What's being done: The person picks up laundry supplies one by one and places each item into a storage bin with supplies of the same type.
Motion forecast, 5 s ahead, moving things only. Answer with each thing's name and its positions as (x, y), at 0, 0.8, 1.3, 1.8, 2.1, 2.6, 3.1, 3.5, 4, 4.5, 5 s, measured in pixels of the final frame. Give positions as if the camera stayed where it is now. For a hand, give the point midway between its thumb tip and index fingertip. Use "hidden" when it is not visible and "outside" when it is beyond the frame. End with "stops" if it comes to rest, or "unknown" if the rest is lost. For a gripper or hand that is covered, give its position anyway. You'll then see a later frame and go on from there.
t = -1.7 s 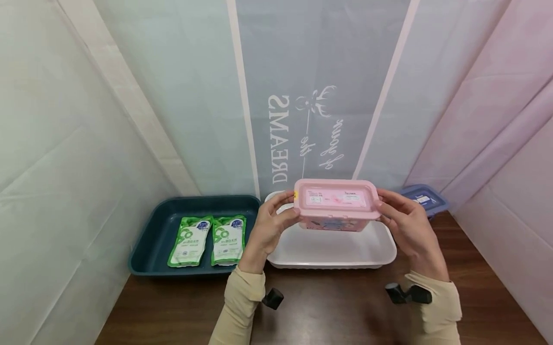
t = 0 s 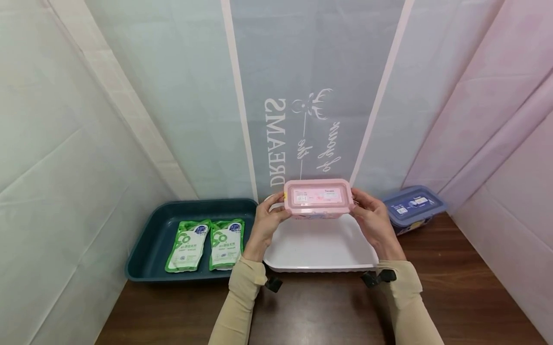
blue plastic laundry pod box: (412, 209) (412, 209) (412, 209) (412, 209) (412, 209) (412, 209) (412, 209) (412, 209) (412, 207) (420, 215) (431, 234)
left hand: (292, 203) (291, 209) (290, 210) (291, 211) (291, 210) (291, 207) (291, 207) (291, 206) (313, 218) (339, 234) (360, 247)
right hand: (355, 197) (350, 204) (348, 205) (349, 206) (349, 205) (349, 204) (349, 204) (362, 199) (408, 209) (414, 220) (425, 238)

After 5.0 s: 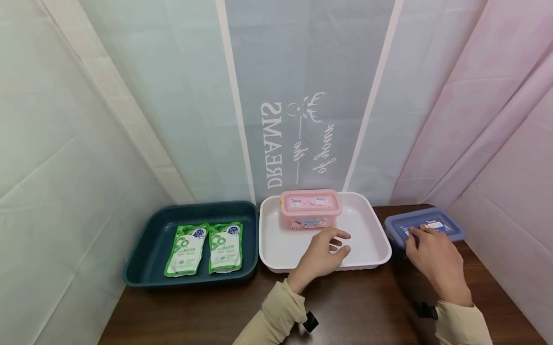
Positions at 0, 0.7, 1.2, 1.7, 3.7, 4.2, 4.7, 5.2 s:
blue plastic laundry pod box: (423, 230) (437, 257) (435, 272) (424, 275) (413, 268) (395, 251) (372, 238) (347, 227)
left hand: (356, 245) (403, 281) (413, 298) (408, 294) (375, 260) (354, 243) (330, 228) (306, 219)
right hand: (419, 235) (430, 264) (438, 280) (472, 268) unknown

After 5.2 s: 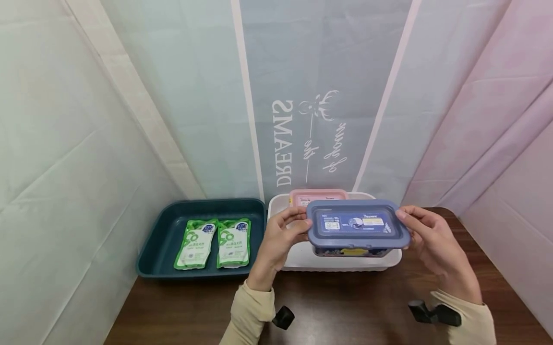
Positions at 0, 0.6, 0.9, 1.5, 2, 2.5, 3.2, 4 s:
blue plastic laundry pod box: (357, 228) (346, 225) (341, 225) (332, 227) (329, 230) (327, 233) (326, 235) hidden
left hand: (315, 219) (307, 216) (305, 215) (300, 217) (298, 220) (297, 222) (297, 224) unknown
right hand: (405, 219) (391, 218) (384, 219) (371, 221) (366, 223) (363, 225) (359, 228) unknown

